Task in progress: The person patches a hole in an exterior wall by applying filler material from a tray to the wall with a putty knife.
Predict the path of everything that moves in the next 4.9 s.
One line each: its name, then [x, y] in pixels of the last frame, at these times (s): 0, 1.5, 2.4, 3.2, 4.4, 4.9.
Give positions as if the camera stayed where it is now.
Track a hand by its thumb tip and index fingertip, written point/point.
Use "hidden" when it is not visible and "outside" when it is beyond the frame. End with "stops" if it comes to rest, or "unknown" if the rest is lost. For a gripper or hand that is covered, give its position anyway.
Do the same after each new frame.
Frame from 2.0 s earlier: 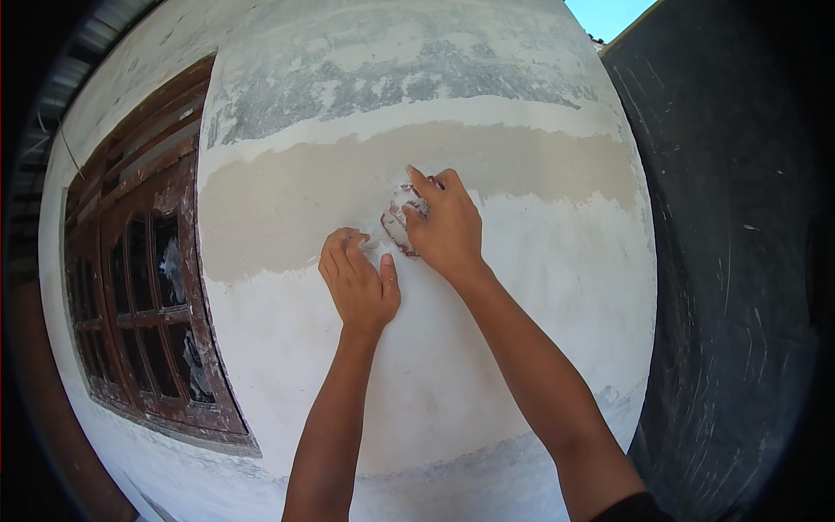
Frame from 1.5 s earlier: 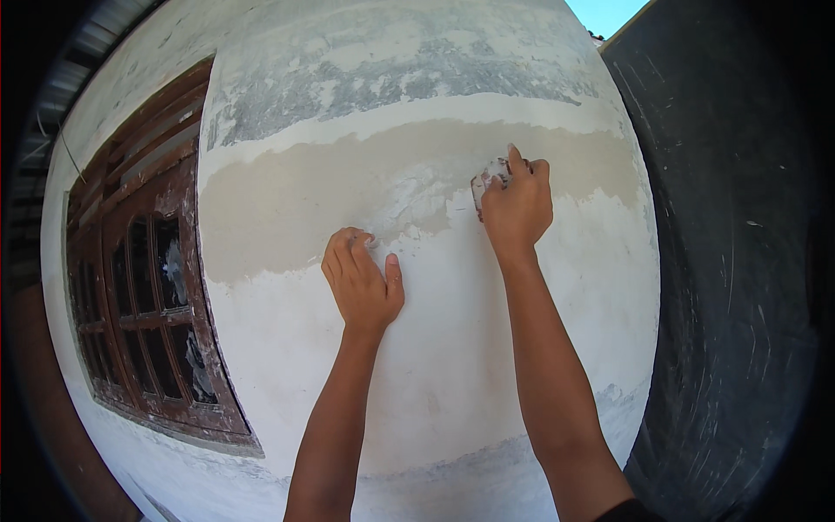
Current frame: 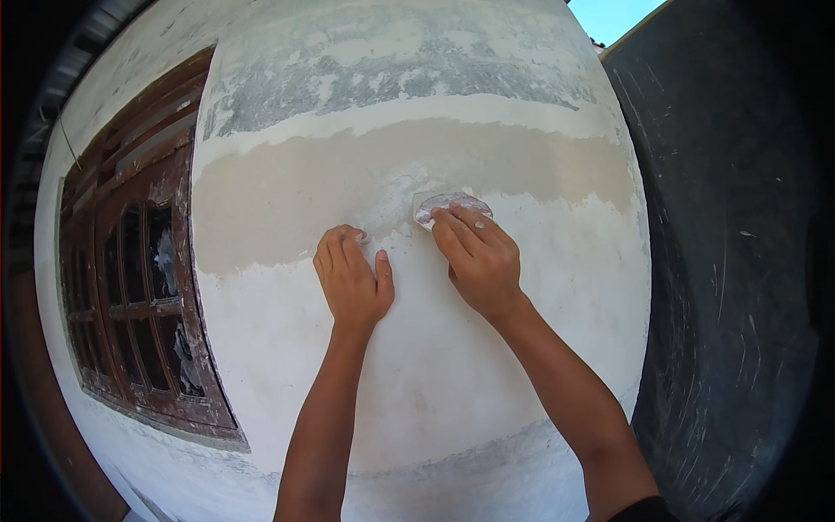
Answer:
filler-stained red putty scraper: [450, 210] [424, 206] [441, 197] [490, 186] [436, 201] [484, 180]
right hand: [444, 233]/[441, 227] [441, 193]/[443, 162] [457, 189]/[465, 157] [505, 183]/[527, 157] [452, 195]/[465, 161] [490, 177]/[508, 152]

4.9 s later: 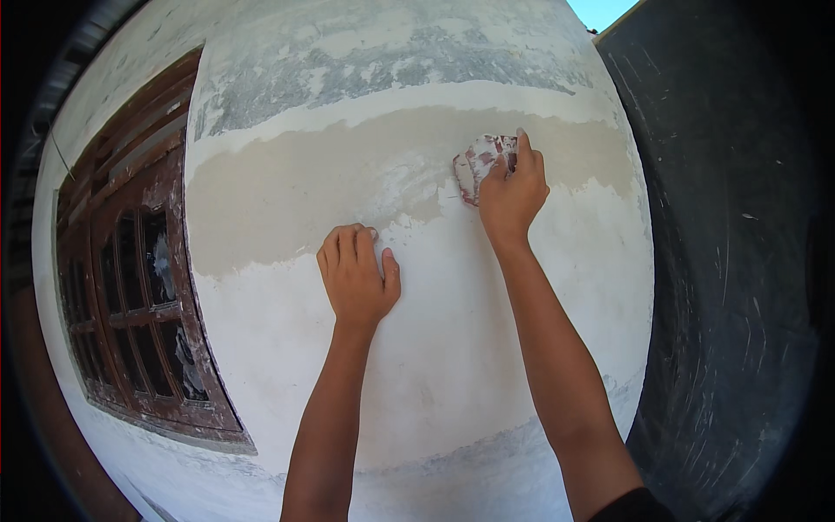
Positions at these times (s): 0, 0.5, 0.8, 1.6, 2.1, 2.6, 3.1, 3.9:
filler-stained red putty scraper: [484, 167] [422, 184] [424, 172] [528, 232] [562, 282] [598, 368] [639, 452] outside
left hand: [385, 253]/[373, 235] [386, 254]/[373, 235] [389, 257]/[375, 236] [439, 295]/[424, 272] [522, 343]/[508, 320] [554, 430]/[543, 407] [609, 496]/[599, 478] outside
right hand: [490, 164]/[507, 138] [436, 176]/[441, 137] [437, 170]/[451, 132] [546, 223]/[551, 195] [582, 275]/[585, 250] [620, 358]/[622, 336] [655, 444]/[656, 428] outside

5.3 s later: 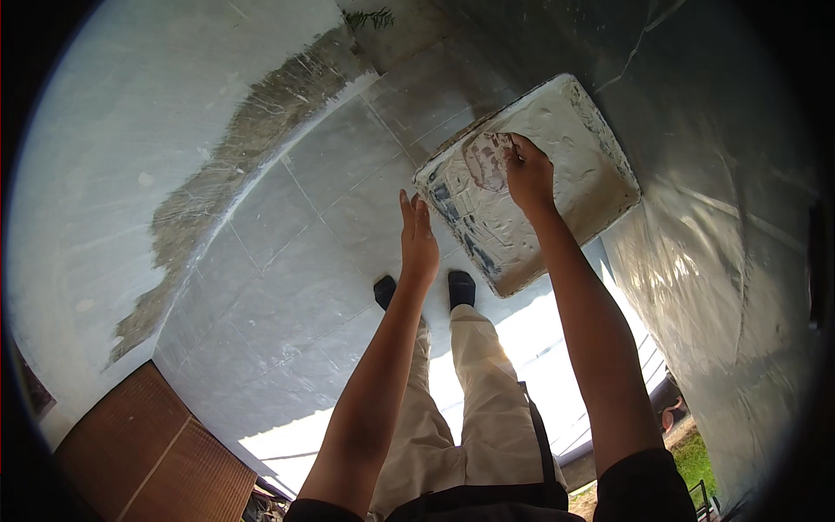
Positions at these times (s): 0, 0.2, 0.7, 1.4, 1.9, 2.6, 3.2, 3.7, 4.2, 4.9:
filler-stained red putty scraper: [491, 161] [491, 160] [488, 158] [486, 159] [478, 162] [484, 160] [477, 164] [456, 177] [454, 180] [442, 150]
right hand: [505, 151]/[506, 135] [507, 151]/[509, 134] [505, 148]/[509, 131] [502, 148]/[506, 131] [496, 150]/[502, 134] [502, 152]/[508, 136] [497, 151]/[500, 135] [475, 162]/[479, 146] [467, 164]/[466, 149] [464, 135]/[451, 115]

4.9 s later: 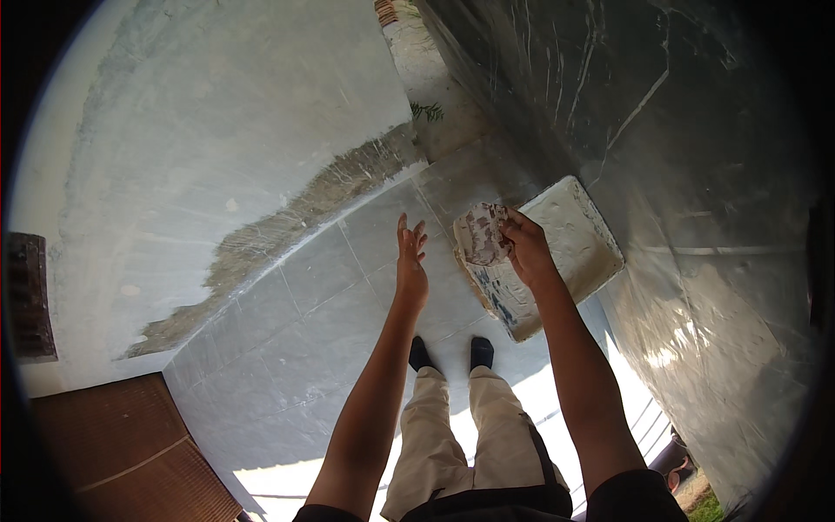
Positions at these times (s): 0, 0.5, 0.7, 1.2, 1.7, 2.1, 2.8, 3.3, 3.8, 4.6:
filler-stained red putty scraper: [484, 234] [449, 144] [398, 87] hidden hidden hidden hidden hidden hidden hidden
left hand: [404, 230]/[401, 214] [317, 149]/[304, 120] [221, 108]/[231, 82] unknown
right hand: [499, 224]/[491, 210] [476, 136]/[470, 121] [442, 85]/[428, 58] unknown

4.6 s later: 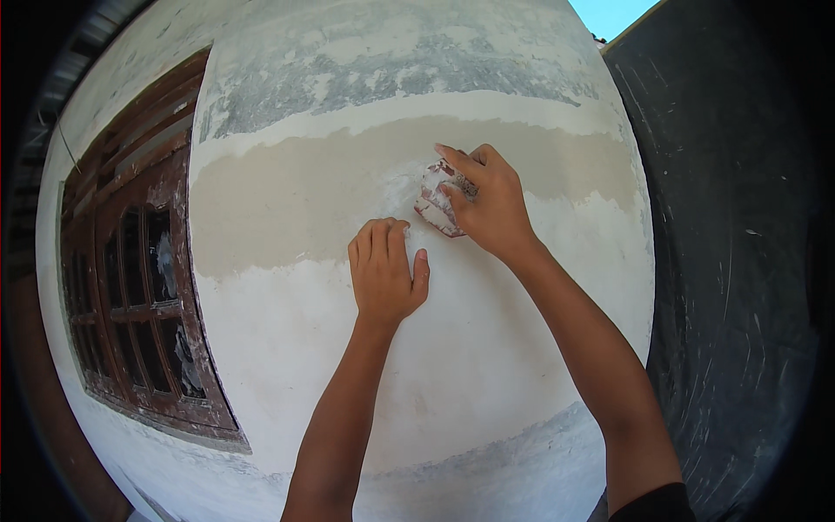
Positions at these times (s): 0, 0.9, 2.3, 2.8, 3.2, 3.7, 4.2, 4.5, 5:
filler-stained red putty scraper: [445, 198] [487, 164] [473, 184] [457, 197] [493, 183] [457, 203] [503, 174] [503, 169] [451, 202]
right hand: [450, 190]/[440, 151] [495, 158]/[495, 126] [483, 175]/[487, 145] [466, 189]/[463, 156] [503, 175]/[508, 146] [464, 193]/[463, 164] [500, 169]/[502, 142] [506, 161]/[507, 136] [468, 187]/[467, 161]

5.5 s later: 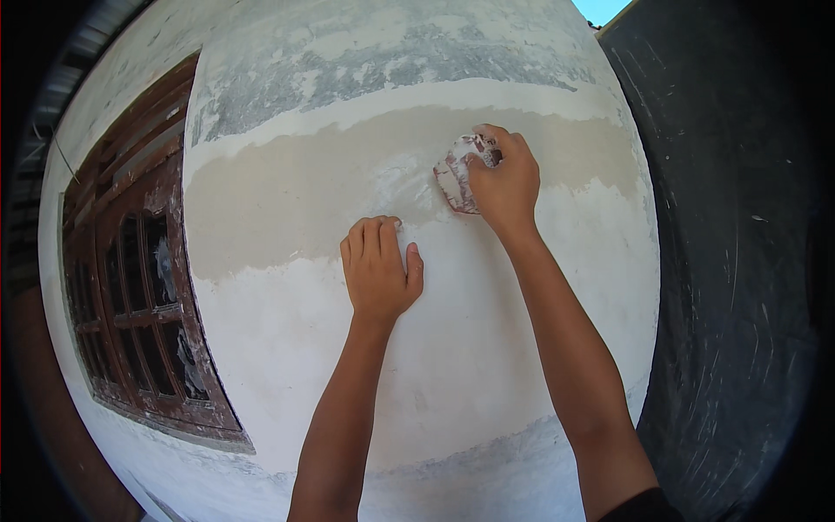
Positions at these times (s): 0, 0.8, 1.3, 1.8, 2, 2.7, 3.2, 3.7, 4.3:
filler-stained red putty scraper: [466, 172] [490, 171] [460, 185] [443, 194] [471, 178] [457, 184] [523, 178] [584, 242] [637, 363]
left hand: [410, 247]/[398, 223] [411, 249]/[398, 223] [408, 250]/[396, 224] [409, 244]/[391, 216] [405, 246]/[389, 219] [412, 248]/[398, 223] [462, 247]/[449, 218] [530, 300]/[515, 266] [595, 420]/[581, 391]
right hand: [475, 160]/[477, 133] [498, 161]/[501, 134] [477, 172]/[481, 144] [455, 183]/[458, 152] [478, 170]/[486, 142] [465, 176]/[470, 148] [536, 165]/[538, 135] [605, 231]/[603, 199] [659, 346]/[659, 315]

